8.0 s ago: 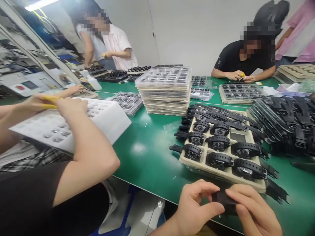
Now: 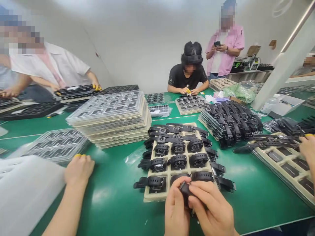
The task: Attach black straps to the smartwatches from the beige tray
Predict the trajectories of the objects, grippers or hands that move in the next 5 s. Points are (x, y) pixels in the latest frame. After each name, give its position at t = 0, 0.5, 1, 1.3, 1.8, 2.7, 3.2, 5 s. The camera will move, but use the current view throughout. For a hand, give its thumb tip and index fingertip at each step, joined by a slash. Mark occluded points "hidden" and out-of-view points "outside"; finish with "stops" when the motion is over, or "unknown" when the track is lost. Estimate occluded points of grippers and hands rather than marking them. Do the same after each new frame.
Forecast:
black smartwatch with strap: (186, 192) (187, 193) (193, 209) (202, 229) (200, 225) (202, 204) (205, 200) (207, 207)
left hand: (176, 185)/(187, 180) (183, 194)/(186, 182) unknown
right hand: (195, 197)/(188, 189) (193, 199)/(191, 197) (196, 200)/(187, 189) (197, 181)/(201, 194) (198, 162)/(199, 169) (204, 196)/(198, 197) (209, 191)/(201, 195) (217, 215)/(210, 192)

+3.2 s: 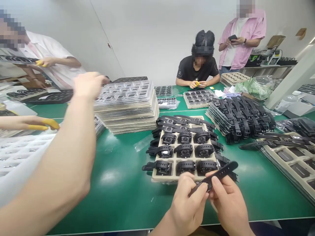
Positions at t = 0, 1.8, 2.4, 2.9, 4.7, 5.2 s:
black smartwatch with strap: (208, 184) (210, 188) (204, 190) (206, 190) hidden (225, 165)
right hand: (212, 177)/(204, 180) (218, 196)/(214, 175) (219, 188)/(208, 189) (211, 190)/(205, 181) unknown

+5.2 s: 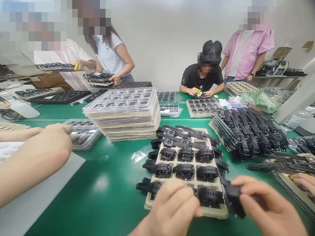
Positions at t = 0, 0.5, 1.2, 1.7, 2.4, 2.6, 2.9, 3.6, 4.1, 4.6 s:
black smartwatch with strap: (234, 198) (200, 141) stops
black smartwatch with strap: (198, 134) (204, 133) (200, 132) (202, 120) (194, 185) (199, 204) (215, 210) (219, 224) (224, 219) (202, 194)
left hand: (192, 199)/(199, 206) (201, 149)/(202, 148) (191, 142)/(195, 146) (179, 171)/(186, 175) (200, 192)/(202, 186) (193, 192)/(199, 196) (206, 222)/(209, 235) outside/(216, 234) (216, 234)/(215, 220) (197, 193)/(196, 178)
right hand: (242, 185)/(242, 185) (210, 129)/(210, 129) (202, 136)/(199, 134) (214, 121)/(208, 121) outside unknown

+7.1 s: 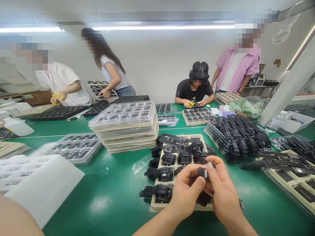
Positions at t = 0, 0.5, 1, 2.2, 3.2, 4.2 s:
black smartwatch with strap: (203, 180) (207, 201) (209, 194) (219, 184) (202, 187) (215, 184)
left hand: (205, 178)/(206, 171) (205, 173)/(209, 187) (209, 177)/(216, 189) (212, 194)/(219, 193) (194, 170)/(196, 179) (212, 191)/(214, 181)
right hand: (208, 164)/(205, 162) (205, 156)/(208, 169) (212, 143)/(211, 150) (220, 177)/(214, 181) (206, 192)/(199, 174) (224, 184)/(218, 168)

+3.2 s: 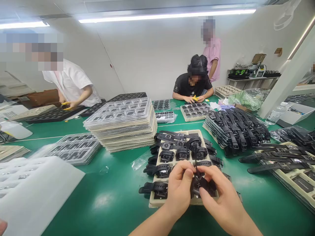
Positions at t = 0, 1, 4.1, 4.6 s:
black smartwatch with strap: (199, 184) (212, 179) (213, 180) (216, 193)
left hand: (190, 167)/(193, 175) (209, 187)/(211, 177) (205, 189)/(205, 186) (207, 196)/(206, 193)
right hand: (204, 188)/(195, 170) (220, 180)/(215, 164) unknown

